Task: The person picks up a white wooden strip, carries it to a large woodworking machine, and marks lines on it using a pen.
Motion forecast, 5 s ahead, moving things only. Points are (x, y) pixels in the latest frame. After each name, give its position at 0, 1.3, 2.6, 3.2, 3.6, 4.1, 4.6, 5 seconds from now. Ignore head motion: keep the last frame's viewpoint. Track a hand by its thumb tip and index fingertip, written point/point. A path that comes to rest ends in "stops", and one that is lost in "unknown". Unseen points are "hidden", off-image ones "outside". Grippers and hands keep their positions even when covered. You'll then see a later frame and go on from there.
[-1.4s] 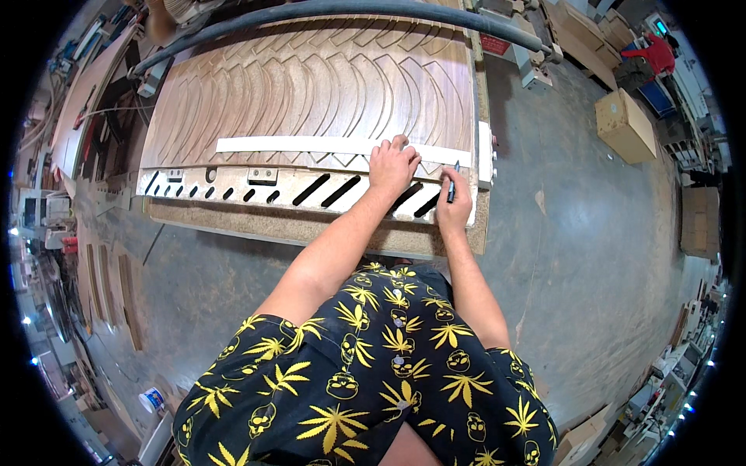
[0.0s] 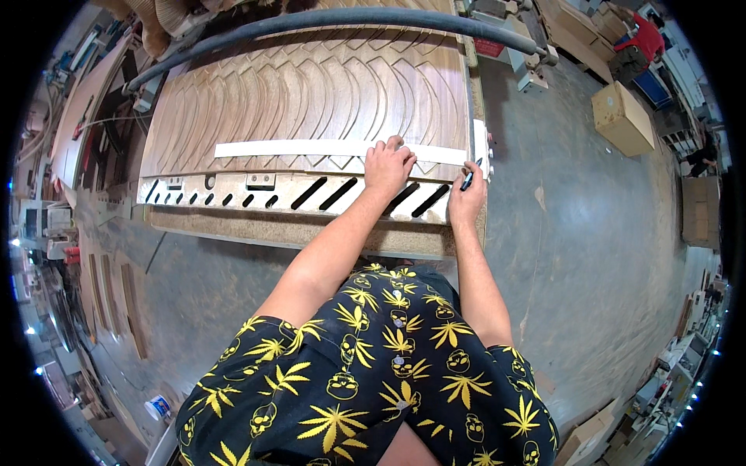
long white wooden strip: (342, 148) (341, 147) (341, 147) (346, 248) (330, 311) (284, 348) (283, 353) (332, 334)
black and blue marker pen: (471, 175) (471, 176) (480, 191) (536, 247) (473, 248) (373, 332) (369, 348) (437, 348)
left hand: (415, 159)/(408, 157) (414, 158)/(407, 156) (409, 154)/(408, 141) (373, 243)/(381, 235) (376, 290)/(379, 279) (339, 337)/(344, 329) (329, 347)/(330, 336) (353, 330)/(362, 330)
right hand: (461, 178)/(468, 164) (462, 178)/(468, 164) (472, 188)/(478, 176) (524, 239)/(531, 230) (443, 259)/(451, 242) (364, 355)/(355, 332) (369, 364)/(353, 356) (425, 359)/(420, 351)

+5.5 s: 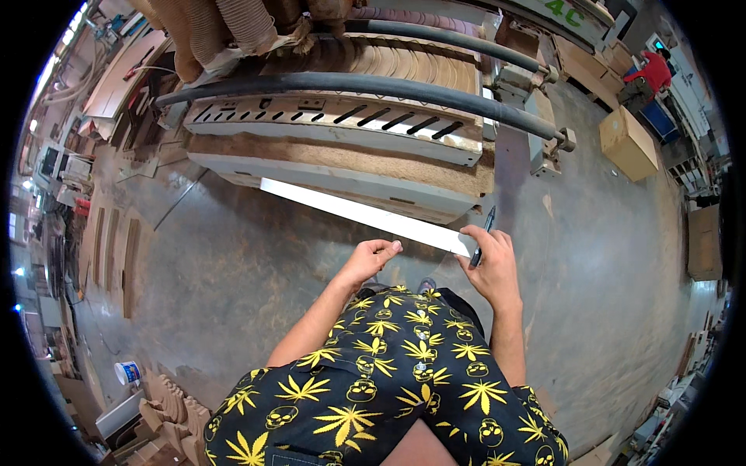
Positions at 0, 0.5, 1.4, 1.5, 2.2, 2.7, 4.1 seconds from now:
long white wooden strip: (368, 216) (358, 208) (334, 211) (332, 211) (332, 206) (332, 199) (331, 182)
black and blue marker pen: (483, 236) (498, 236) (498, 232) (498, 231) (497, 227) (497, 225) (492, 207)
left hand: (400, 244)/(400, 252) (394, 218)/(398, 244) (396, 216)/(405, 210) (396, 215)/(405, 210) (394, 209)/(402, 206) (406, 208)/(413, 206) (405, 189)/(412, 188)
right hand: (464, 258)/(469, 233) (471, 257)/(481, 231) (471, 256)/(482, 228) (471, 255)/(481, 227) (471, 248)/(481, 217) (473, 247)/(483, 218) (471, 230)/(479, 203)

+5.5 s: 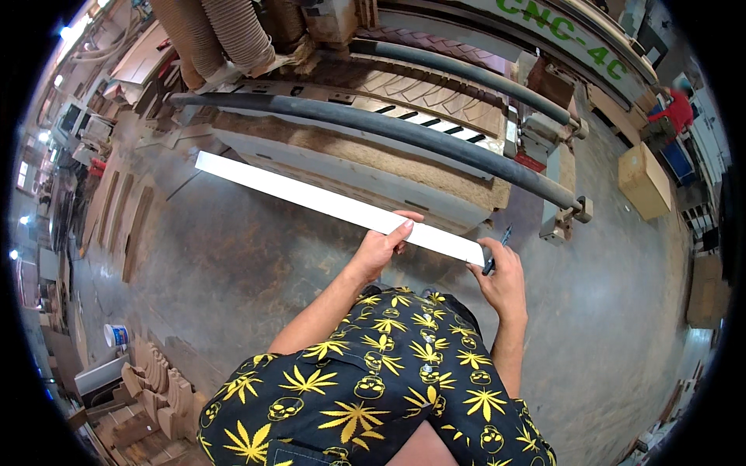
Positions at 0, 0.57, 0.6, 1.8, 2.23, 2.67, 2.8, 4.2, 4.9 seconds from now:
long white wooden strip: (340, 206) (349, 200) (349, 200) (350, 197) (350, 198) (347, 203) (347, 205) (339, 218) (336, 226)
black and blue marker pen: (498, 250) (501, 244) (501, 243) (500, 239) (500, 243) (498, 247) (497, 248) (493, 263) (490, 270)
right hand: (474, 267)/(485, 242) (476, 262)/(488, 239) (476, 261)/(488, 239) (475, 257)/(486, 233) (473, 260)/(485, 236) (472, 265)/(484, 242) (472, 266)/(484, 243) (466, 281)/(479, 257) (463, 288)/(476, 265)

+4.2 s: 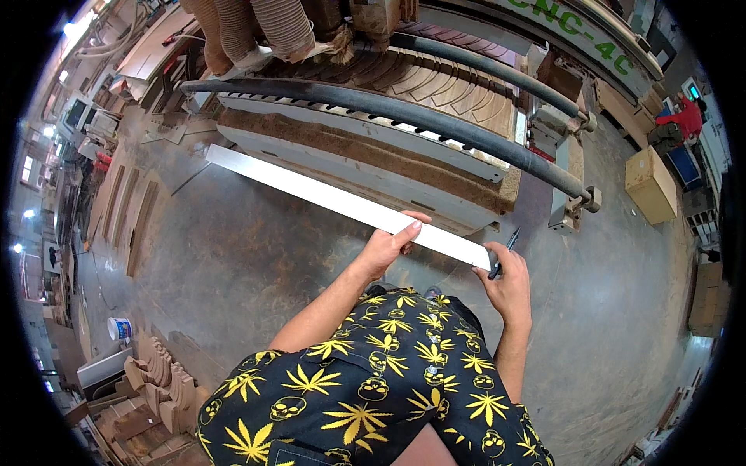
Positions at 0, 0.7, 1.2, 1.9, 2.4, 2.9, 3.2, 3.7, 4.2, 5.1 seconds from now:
long white wooden strip: (350, 205) (347, 213) (346, 218) (358, 229) (359, 236) (350, 238) (347, 236) (355, 240) (377, 220) (359, 238)
black and blue marker pen: (505, 253) (501, 260) (498, 267) (492, 272) (489, 275) (485, 279) (485, 281) (485, 281) (499, 287) (485, 293)
left hand: (420, 224)/(429, 223) (417, 231)/(425, 230) (415, 238)/(423, 236) (404, 237)/(411, 236) (399, 241)/(408, 238) (396, 240)/(403, 237) (397, 240)/(403, 237) (399, 248)/(405, 241) (407, 259)/(408, 260) (406, 265)/(404, 275)
right hand: (478, 271)/(491, 246) (475, 279)/(488, 255) (472, 284)/(485, 261) (463, 287)/(477, 266) (459, 289)/(474, 270) (455, 292)/(471, 273) (454, 294)/(470, 273) (453, 295)/(468, 275) (464, 292)/(482, 278) (450, 300)/(467, 285)

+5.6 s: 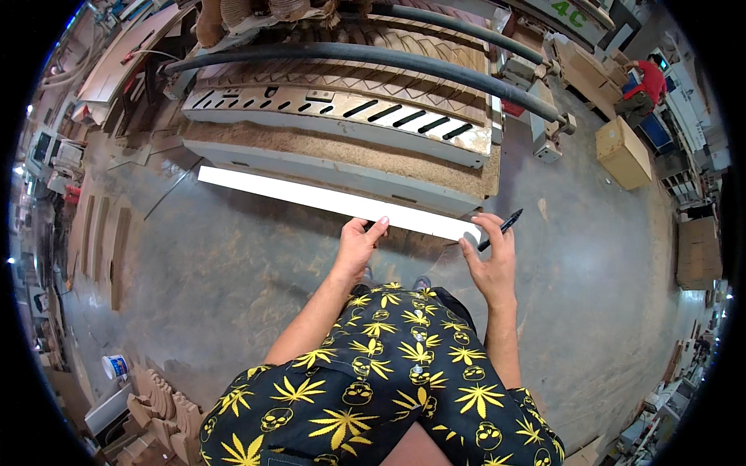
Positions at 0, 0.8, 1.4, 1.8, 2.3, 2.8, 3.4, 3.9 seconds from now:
long white wooden strip: (340, 203) (332, 174) (404, 123) (403, 113) (393, 111) stops
black and blue marker pen: (500, 230) (487, 201) (519, 153) (505, 142) (495, 138) (493, 133) stops
left hand: (388, 220)/(388, 226) (382, 192)/(384, 198) (438, 139)/(440, 149) (433, 129)/(433, 138) (422, 123)/(420, 131) stops
right hand: (463, 243)/(478, 220) (460, 220)/(469, 194) (501, 161)/(505, 145) (491, 149)/(493, 136) (477, 144)/(483, 132) (474, 139)/(481, 127) stops

